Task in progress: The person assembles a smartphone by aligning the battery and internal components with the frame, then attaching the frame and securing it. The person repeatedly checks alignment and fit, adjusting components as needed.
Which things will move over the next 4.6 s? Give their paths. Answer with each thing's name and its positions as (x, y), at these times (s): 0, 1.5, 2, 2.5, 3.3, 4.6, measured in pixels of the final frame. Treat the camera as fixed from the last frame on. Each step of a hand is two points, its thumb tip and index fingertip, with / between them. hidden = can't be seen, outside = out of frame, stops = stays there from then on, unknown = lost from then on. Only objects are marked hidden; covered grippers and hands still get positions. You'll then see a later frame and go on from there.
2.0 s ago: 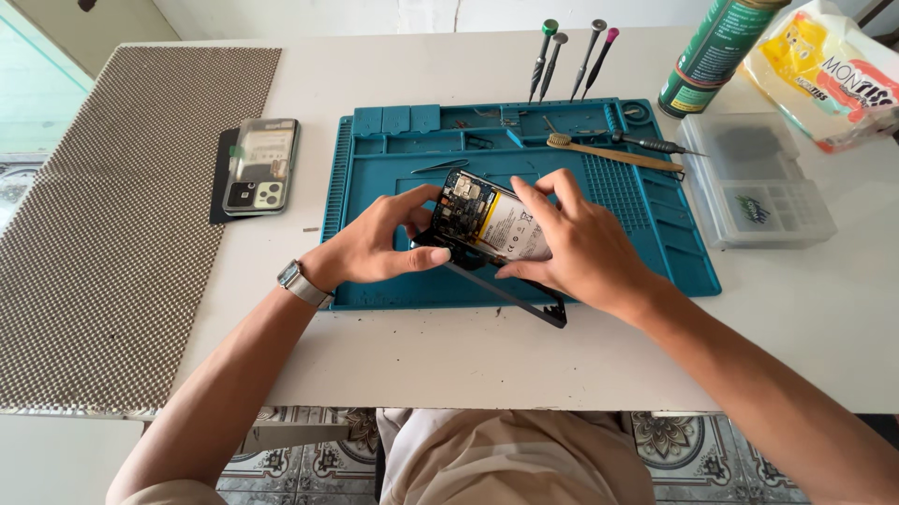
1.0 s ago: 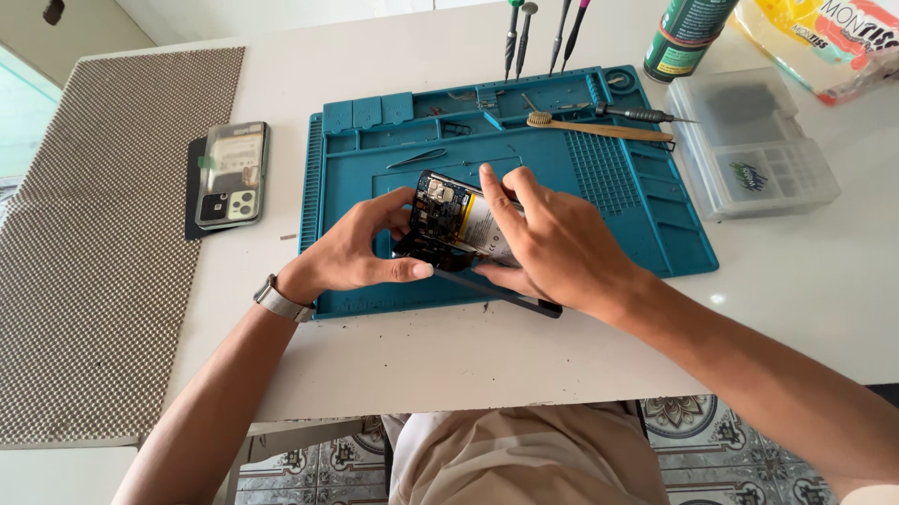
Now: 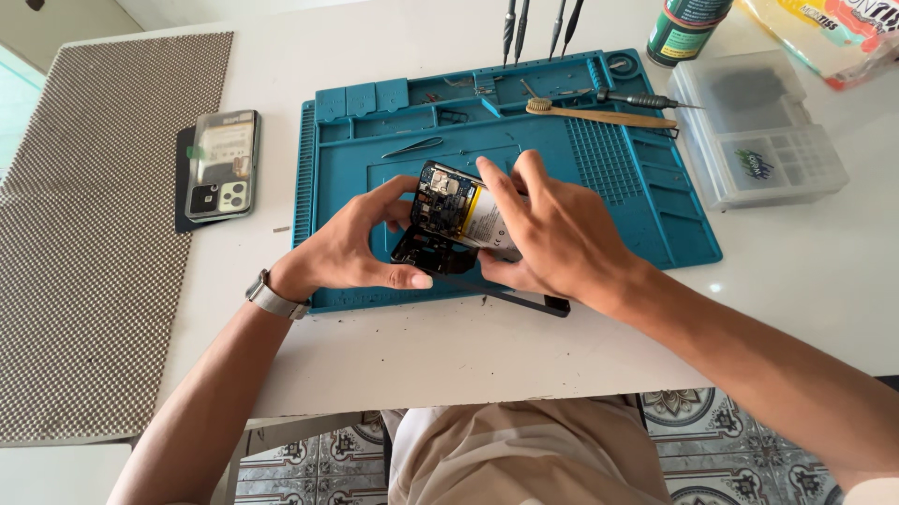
smartphone body with exposed battery: (485, 220) (510, 216) (501, 228) stops
black phone frame: (479, 274) (479, 285) (479, 292) (481, 292) stops
left hand: (424, 286)/(427, 182) (425, 277)/(426, 170) (427, 286)/(432, 168) (429, 279)/(433, 173) (433, 266)/(431, 171) (429, 263)/(437, 176)
right hand: (487, 258)/(490, 159) (504, 251)/(534, 193) (491, 270)/(526, 206) stops

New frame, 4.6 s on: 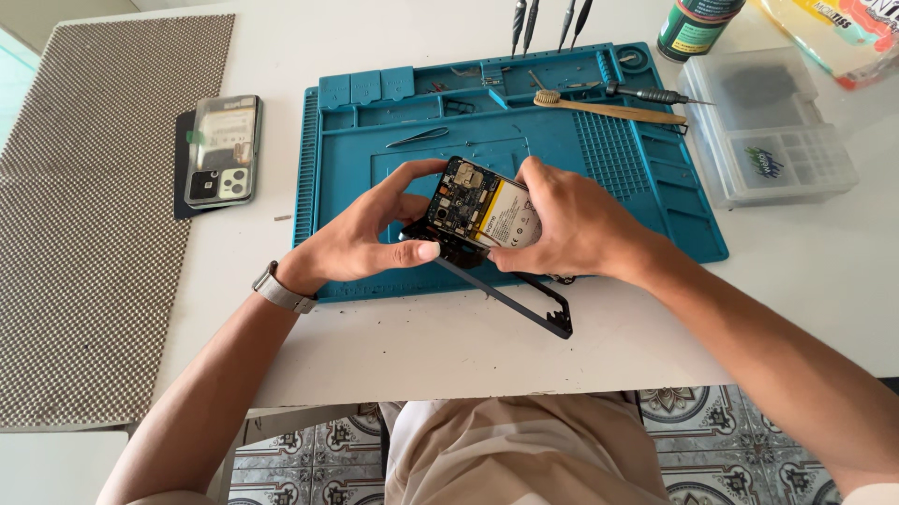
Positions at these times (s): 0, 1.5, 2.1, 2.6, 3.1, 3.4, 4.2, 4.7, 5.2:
smartphone body with exposed battery: (506, 217) (511, 186) (513, 181) (513, 180) (510, 192) stops
black phone frame: (489, 279) (479, 259) (480, 249) (484, 246) (457, 266) (458, 266) (472, 260) (468, 265) (492, 244)
left hand: (433, 254)/(442, 163) (421, 224)/(455, 182) (422, 186)/(465, 182) (453, 235)/(470, 199) (440, 241)/(427, 192) (437, 249)/(419, 193) (458, 240)/(464, 222) (456, 234)/(467, 226) (456, 225)/(470, 227)
right hand: (497, 260)/(529, 196) (491, 236)/(541, 177) (490, 224)/(544, 170) (499, 228)/(549, 173) (481, 240)/(541, 174) (482, 239)/(542, 178) (482, 239)/(537, 183) (484, 246)/(534, 185) (479, 250)/(536, 186)

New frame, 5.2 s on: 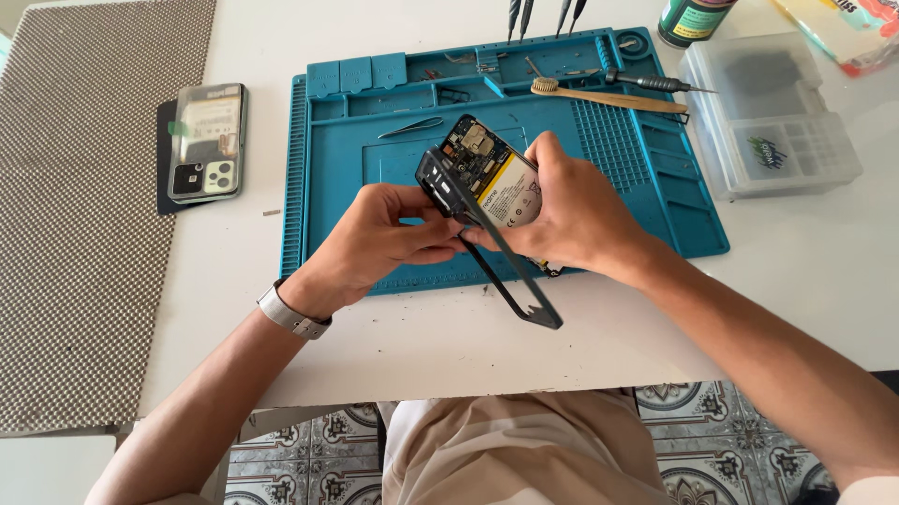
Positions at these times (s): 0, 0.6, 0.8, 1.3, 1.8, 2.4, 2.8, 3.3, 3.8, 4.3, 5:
smartphone body with exposed battery: (503, 189) (501, 193) (500, 194) (500, 196) (499, 200) (485, 209) stops
black phone frame: (487, 238) (454, 265) (453, 266) (455, 266) (466, 256) (465, 246) (452, 250) (450, 256) (447, 257) (449, 254) (456, 247)
left hand: (451, 219)/(466, 221) (444, 238)/(451, 217) (447, 232)/(454, 215) (445, 235)/(458, 219) (447, 224)/(456, 219) (444, 223)/(455, 198) (442, 229)/(449, 203) (445, 234)/(451, 204) (446, 232)/(449, 207) (439, 233)/(446, 209) (435, 230)/(454, 196)
right hand: (474, 244)/(532, 178) (471, 238)/(525, 181) (470, 241)/(525, 183) (472, 244)/(524, 182) (478, 214)/(523, 187) (480, 204)/(500, 184) (483, 209)/(504, 188) (481, 207)/(505, 185) (484, 208)/(508, 185) (479, 213)/(504, 191) (480, 212)/(503, 192)

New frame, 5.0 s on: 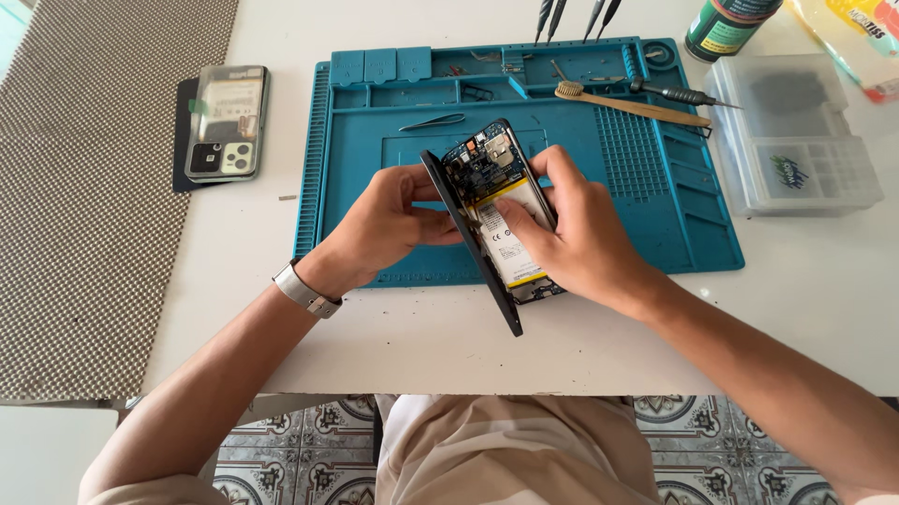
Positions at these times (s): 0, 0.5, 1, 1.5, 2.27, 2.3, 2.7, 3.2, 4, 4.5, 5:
smartphone body with exposed battery: (506, 212) (507, 213) (505, 209) (483, 157) (493, 154) (493, 156) (509, 153) (512, 154) (511, 160) (501, 176) (489, 183)
black phone frame: (472, 243) (495, 221) (503, 207) (483, 157) (493, 154) (493, 156) (509, 153) (512, 154) (511, 160) (501, 176) (488, 172)
left hand: (453, 224)/(474, 191) (456, 209)/(475, 179) (457, 202)/(474, 176) (433, 161)/(441, 147) (404, 132)/(439, 151) (400, 130)/(440, 149) (418, 143)/(463, 155) (420, 144)/(468, 172) (413, 139)/(451, 157) (410, 137)/(445, 157) (441, 173)/(446, 163)
right hand: (501, 208)/(525, 190) (513, 186)/(511, 174) (508, 206)/(500, 151) (535, 176)/(527, 181) (569, 135)/(553, 162) (572, 134)/(553, 158) (602, 112)/(576, 158) (610, 107)/(575, 151) (606, 107)/(574, 154) (588, 122)/(575, 169) (532, 183)/(529, 162)

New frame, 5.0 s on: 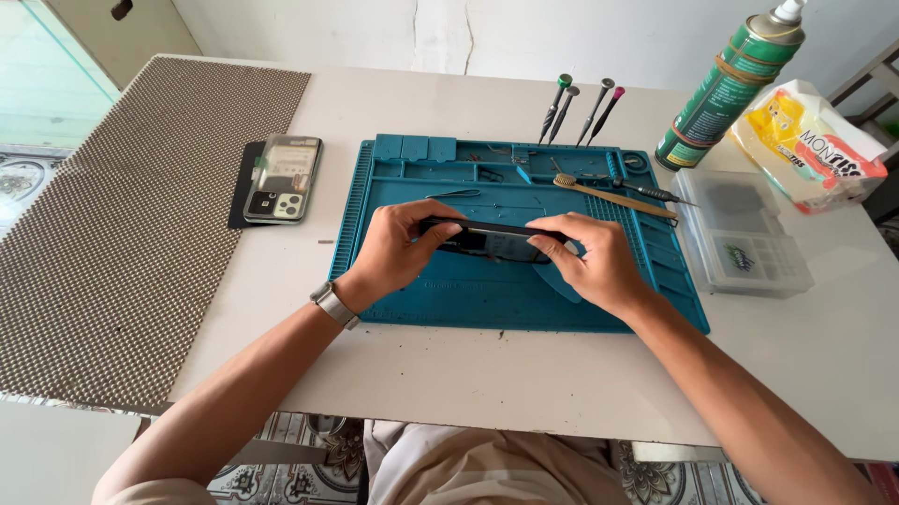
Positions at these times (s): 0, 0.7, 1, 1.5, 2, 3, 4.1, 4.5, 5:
smartphone body with exposed battery: (496, 240) (493, 262) (491, 260) (500, 255) (497, 268) (486, 261) (479, 238) (484, 244) (483, 247)
black phone frame: (496, 231) (493, 262) (491, 260) (501, 252) (497, 268) (486, 261) (479, 238) (484, 248) (483, 252)
left hand: (459, 228)/(462, 222) (478, 278)/(473, 257) (473, 277)/(470, 254) (450, 261)/(451, 248) (479, 291)/(477, 261) (461, 247)/(464, 237) (448, 245)/(451, 222) (466, 268)/(468, 243) (468, 269)/(470, 245)
right hand: (531, 243)/(529, 227) (497, 274)/(499, 256) (503, 271)/(506, 255) (539, 270)/(539, 251) (526, 288)/(522, 261) (506, 306)/(519, 251) (530, 258)/(534, 239) (529, 260)/(526, 237) (522, 266)/(529, 241)

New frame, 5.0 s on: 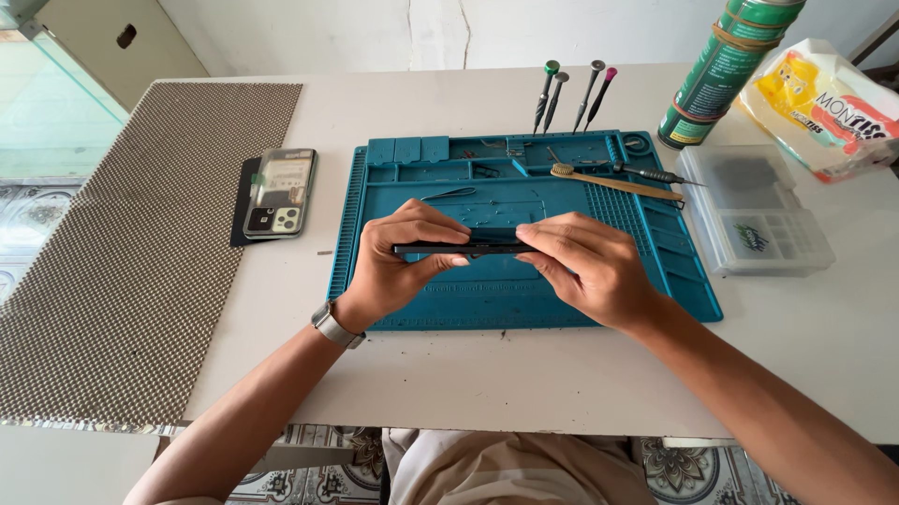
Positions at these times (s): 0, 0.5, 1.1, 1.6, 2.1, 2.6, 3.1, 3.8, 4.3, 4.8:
smartphone body with exposed battery: (478, 244) (482, 251) (482, 255) (508, 253) (485, 261) (485, 265) (489, 269) (500, 258) (496, 246) (472, 263)
black phone frame: (478, 248) (482, 255) (482, 260) (508, 253) (485, 261) (485, 265) (489, 269) (500, 258) (496, 245) (472, 263)
left hand: (465, 267)/(464, 243) (469, 275)/(471, 249) (473, 279)/(468, 256) (471, 237)/(479, 209) (462, 226)/(469, 208) (467, 234)/(475, 209) (475, 239)/(483, 223) (464, 260)/(467, 253) (463, 254)/(461, 240) (488, 267)/(489, 248)
right hand: (518, 260)/(522, 233) (517, 267)/(516, 244) (514, 272)/(509, 253) (539, 226)/(533, 221) (530, 255)/(525, 243) (524, 262)/(525, 247) (522, 271)/(529, 254) (520, 286)/(525, 249) (535, 254)/(532, 231) (519, 254)/(525, 212)

